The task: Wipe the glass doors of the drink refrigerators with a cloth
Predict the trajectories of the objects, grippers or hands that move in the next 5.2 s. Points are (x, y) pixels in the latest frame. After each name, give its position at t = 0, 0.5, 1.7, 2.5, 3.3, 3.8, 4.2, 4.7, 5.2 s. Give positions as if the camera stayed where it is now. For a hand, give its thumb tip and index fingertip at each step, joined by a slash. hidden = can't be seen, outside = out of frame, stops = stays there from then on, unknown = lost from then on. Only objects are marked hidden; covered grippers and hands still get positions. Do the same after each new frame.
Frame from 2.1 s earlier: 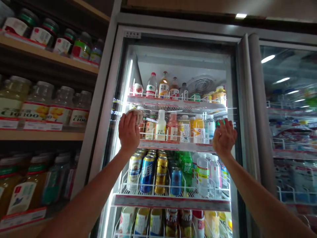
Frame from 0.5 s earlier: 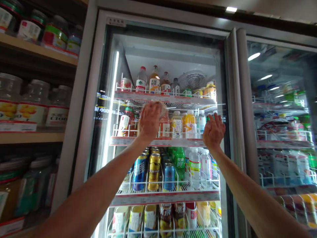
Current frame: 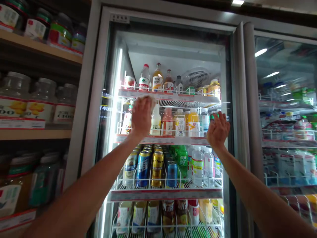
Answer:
crumpled off-white cloth: (147, 104) (158, 122) (224, 110) (177, 135) (206, 134) (210, 145) (219, 145) (215, 137) (178, 119)
left hand: (148, 111)/(149, 101) (158, 132)/(157, 116) (148, 137)/(145, 122) (147, 142)/(144, 128) unknown
right hand: (213, 122)/(214, 114) (163, 123)/(165, 111) (218, 115)/(222, 106) (180, 143)/(177, 132) (199, 141)/(207, 130) (206, 151)/(215, 139) (210, 150)/(219, 139) (206, 145)/(214, 134) (172, 130)/(176, 117)

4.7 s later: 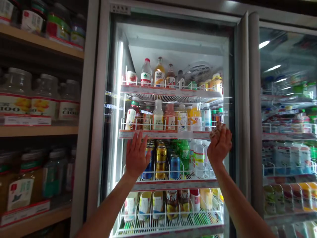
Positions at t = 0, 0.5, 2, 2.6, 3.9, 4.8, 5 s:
crumpled off-white cloth: (217, 130) (182, 113) (152, 116) (178, 124) (230, 118) (200, 110) (199, 101)
left hand: (149, 149)/(147, 135) (139, 155)/(136, 142) (113, 182)/(113, 166) (154, 163)/(153, 150) (180, 157)/(181, 145) (140, 138)/(137, 124) unknown
right hand: (208, 138)/(216, 127) (176, 125)/(179, 111) (149, 131)/(143, 120) (176, 140)/(173, 129) (226, 132)/(230, 121) (196, 121)/(196, 110) (195, 112)/(197, 98)

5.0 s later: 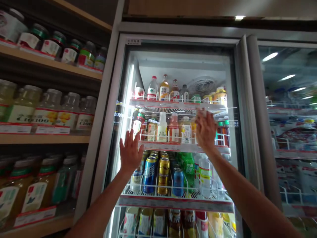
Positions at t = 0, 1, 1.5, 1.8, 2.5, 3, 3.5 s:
crumpled off-white cloth: (201, 116) (152, 102) (113, 120) (110, 164) (154, 141) (184, 144) (207, 151)
right hand: (198, 126)/(199, 113) (152, 112)/(149, 101) (119, 129)/(110, 121) (120, 169)/(109, 163) (154, 160)/(148, 152) (184, 162)/(179, 152) (208, 169)/(202, 158)

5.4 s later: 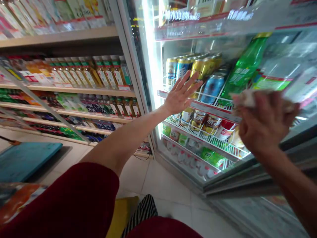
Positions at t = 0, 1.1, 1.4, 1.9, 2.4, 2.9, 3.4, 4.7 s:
crumpled off-white cloth: (253, 101) (242, 99) outside (244, 88) (284, 52) (283, 55) (286, 55) (188, 84)
left hand: (192, 100)/(199, 83) (192, 99)/(201, 83) (184, 76)/(189, 55) (183, 75)/(187, 53) (183, 74)/(187, 53) (183, 75)/(187, 52) (183, 75)/(187, 53) (163, 113)/(161, 106)
right hand: (236, 122)/(234, 111) (244, 113)/(237, 102) outside (239, 106)/(235, 93) (259, 83)/(262, 57) (260, 83)/(262, 58) (254, 87)/(254, 66) (185, 99)/(181, 86)

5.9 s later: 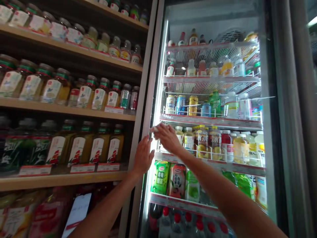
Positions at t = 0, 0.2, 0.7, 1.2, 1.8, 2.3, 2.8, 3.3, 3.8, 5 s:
crumpled off-white cloth: (155, 130) (160, 144) (187, 156) (205, 156) (236, 133) (256, 140) (264, 160) (227, 155) (184, 153) (178, 196)
left hand: (153, 150)/(153, 139) (154, 151)/(154, 140) (173, 156)/(173, 144) (192, 156)/(194, 145) (207, 160)/(211, 150) (208, 163)/(212, 152) (210, 172)/(214, 161) (193, 182)/(198, 172) (158, 180)/(163, 169) (160, 186)/(163, 173)
right hand: (161, 138)/(155, 135) (169, 147)/(162, 144) (196, 162)/(187, 156) (213, 161)/(205, 154) (237, 144)/(230, 135) (256, 152)/(249, 144) (265, 172)/(258, 161) (229, 168)/(221, 157) (189, 168)/(181, 158) (185, 199)/(176, 191)

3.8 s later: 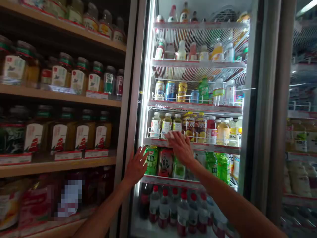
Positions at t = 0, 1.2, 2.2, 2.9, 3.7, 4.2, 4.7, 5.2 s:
crumpled off-white cloth: (170, 137) (163, 174) (197, 175) (238, 144) (236, 160) (194, 149) (170, 140) (149, 126)
left hand: (145, 162)/(150, 152) (147, 167)/(149, 156) (181, 166)/(185, 155) (196, 169)/(200, 158) (182, 175)/(187, 164) (162, 173)/(165, 161) (142, 168)/(144, 155) (129, 160)/(129, 148)
right hand: (174, 150)/(167, 141) (169, 176)/(161, 170) (201, 177)/(195, 171) (236, 158)/(234, 148) (231, 170)/(231, 159) (193, 163)/(188, 153) (170, 156)/(165, 148) (152, 141)/(146, 134)

